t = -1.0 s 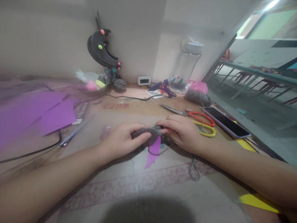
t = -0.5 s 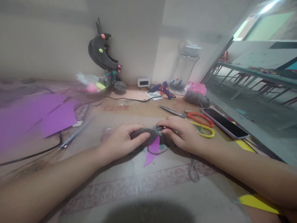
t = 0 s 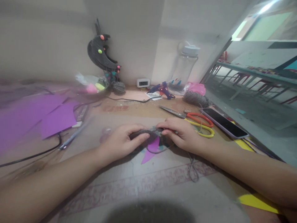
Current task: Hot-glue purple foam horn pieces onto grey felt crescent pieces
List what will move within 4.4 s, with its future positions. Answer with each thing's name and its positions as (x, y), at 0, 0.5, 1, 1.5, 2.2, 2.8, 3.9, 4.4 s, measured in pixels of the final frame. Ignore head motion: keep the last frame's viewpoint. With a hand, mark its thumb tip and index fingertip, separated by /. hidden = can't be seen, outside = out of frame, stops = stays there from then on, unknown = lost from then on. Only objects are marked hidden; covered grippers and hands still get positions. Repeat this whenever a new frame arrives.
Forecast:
purple foam crescent wrapped in grey yarn: (150, 138) (150, 129) (154, 129) (149, 123) (152, 125) (152, 128) (149, 123) (149, 123)
pink thread snips: (161, 129) (170, 126) (169, 142) (170, 136) (175, 120) (173, 119) (159, 130) (159, 130)
left hand: (149, 135)/(151, 136) (144, 130)/(151, 128) (145, 130)/(142, 106) (144, 122)/(144, 128) (147, 128)/(143, 137) (145, 127)/(142, 136) stops
right hand: (162, 132)/(156, 129) (163, 128)/(159, 121) (171, 131)/(164, 133) (161, 135)/(164, 132) (161, 121)/(168, 128) (161, 122)/(165, 128) (159, 133)/(158, 128) (160, 132)/(158, 128)

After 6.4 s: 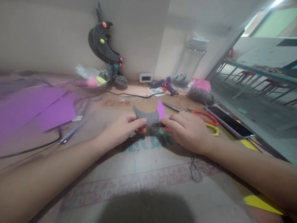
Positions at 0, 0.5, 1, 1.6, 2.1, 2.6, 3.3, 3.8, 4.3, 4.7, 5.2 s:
purple foam crescent wrapped in grey yarn: (151, 118) (151, 118) (152, 118) (151, 118) (152, 118) (152, 119) (152, 119) (151, 125) (153, 129) (150, 122) (151, 120)
pink thread snips: (161, 125) (161, 125) (161, 125) (161, 124) (162, 125) (161, 127) (166, 133) (152, 162) stops
left hand: (148, 120)/(144, 131) (148, 119)/(144, 130) (148, 119)/(143, 130) (148, 120)/(144, 131) (148, 120)/(144, 131) (149, 122)/(144, 133) (148, 120)/(144, 131) (142, 122)/(141, 129) (151, 122)/(149, 118) (143, 118)/(143, 112) (149, 118)/(146, 122)
right hand: (165, 128)/(161, 123) (164, 129)/(161, 122) (166, 128)/(162, 122) (166, 128)/(162, 123) (165, 128)/(162, 122) (163, 130)/(161, 124) (165, 137)/(161, 128) (170, 120)/(168, 103) (168, 136)/(162, 137) (167, 122)/(164, 114) (157, 128)/(157, 133)

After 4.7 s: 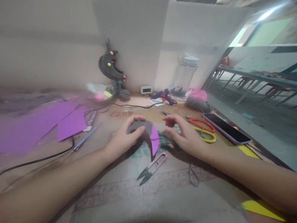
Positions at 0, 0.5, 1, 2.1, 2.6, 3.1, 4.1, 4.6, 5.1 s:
purple foam crescent wrapped in grey yarn: (150, 130) (151, 129) hidden (143, 122) stops
blue hot glue gun: (163, 96) (163, 96) (163, 96) (180, 108) (172, 132) stops
left hand: (143, 127)/(144, 122) (149, 127)/(147, 131) unknown
right hand: (164, 130)/(162, 123) (156, 136)/(157, 140) (174, 103)/(173, 96) (172, 115)/(172, 118) (164, 140)/(170, 139) (163, 141)/(169, 139) (163, 140)/(170, 139) (164, 140)/(171, 139) (164, 138)/(172, 138)

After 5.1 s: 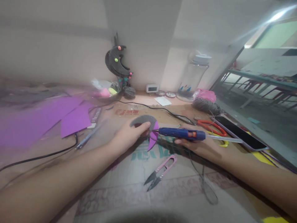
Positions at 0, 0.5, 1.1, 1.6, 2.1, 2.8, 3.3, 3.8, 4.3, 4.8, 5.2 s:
blue hot glue gun: (182, 134) (183, 132) (184, 130) (185, 128) (186, 127) (207, 100) (174, 94) stops
loose grey yarn strand: (205, 183) (205, 183) (205, 183) (205, 183) (205, 183) (205, 183) (205, 183) (205, 183) (207, 185) (192, 163) (189, 157)
right hand: (173, 141)/(182, 141) (174, 139)/(183, 139) (175, 137)/(184, 137) (177, 133)/(185, 135) (177, 132)/(184, 134) (197, 104)/(189, 111) (172, 98)/(173, 97) (179, 105)/(180, 102) (162, 143)/(161, 143) (156, 125)/(156, 127) (169, 128)/(168, 131)

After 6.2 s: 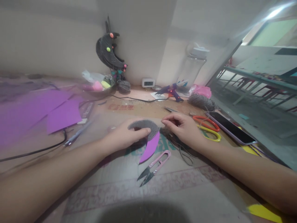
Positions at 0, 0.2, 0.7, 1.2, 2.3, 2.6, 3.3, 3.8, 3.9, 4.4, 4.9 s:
purple foam crescent wrapped in grey yarn: (152, 129) (151, 128) (152, 128) (152, 129) (154, 125) (156, 123) (156, 123) (153, 126) stops
left hand: (152, 129)/(152, 131) (150, 127)/(151, 127) (151, 127)/(152, 127) (151, 129)/(151, 131) (153, 126)/(149, 134) (154, 131)/(151, 136) (154, 128)/(150, 139) (152, 124)/(146, 135) stops
right hand: (163, 122)/(162, 123) (170, 116)/(166, 108) (161, 131)/(160, 121) (160, 130)/(160, 130) (156, 130)/(158, 132) (157, 127)/(158, 129) (158, 124)/(162, 131) (159, 127)/(158, 129) (158, 129)/(157, 129) (158, 130)/(159, 132) (165, 121)/(166, 128)

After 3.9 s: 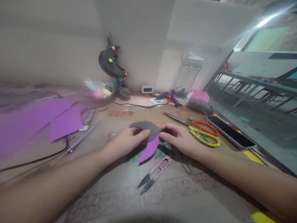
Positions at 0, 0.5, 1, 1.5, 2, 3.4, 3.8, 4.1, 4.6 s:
pink thread snips: (154, 174) (154, 174) (154, 174) (154, 174) (154, 174) (146, 171) (179, 125) (173, 126) (175, 128)
left hand: (152, 130)/(146, 141) (152, 132)/(146, 141) (151, 130)/(145, 141) (152, 131)/(147, 139) (152, 133)/(149, 137) (149, 126)/(148, 130) (145, 128)/(145, 125) (150, 132)/(148, 123) (140, 120)/(149, 130)
right hand: (158, 135)/(156, 134) (157, 135)/(158, 138) (164, 127)/(165, 133) (157, 135)/(162, 144) (159, 132)/(158, 135) (161, 173)/(149, 167) (172, 133)/(172, 133) (161, 130)/(162, 134) (162, 132)/(167, 136)

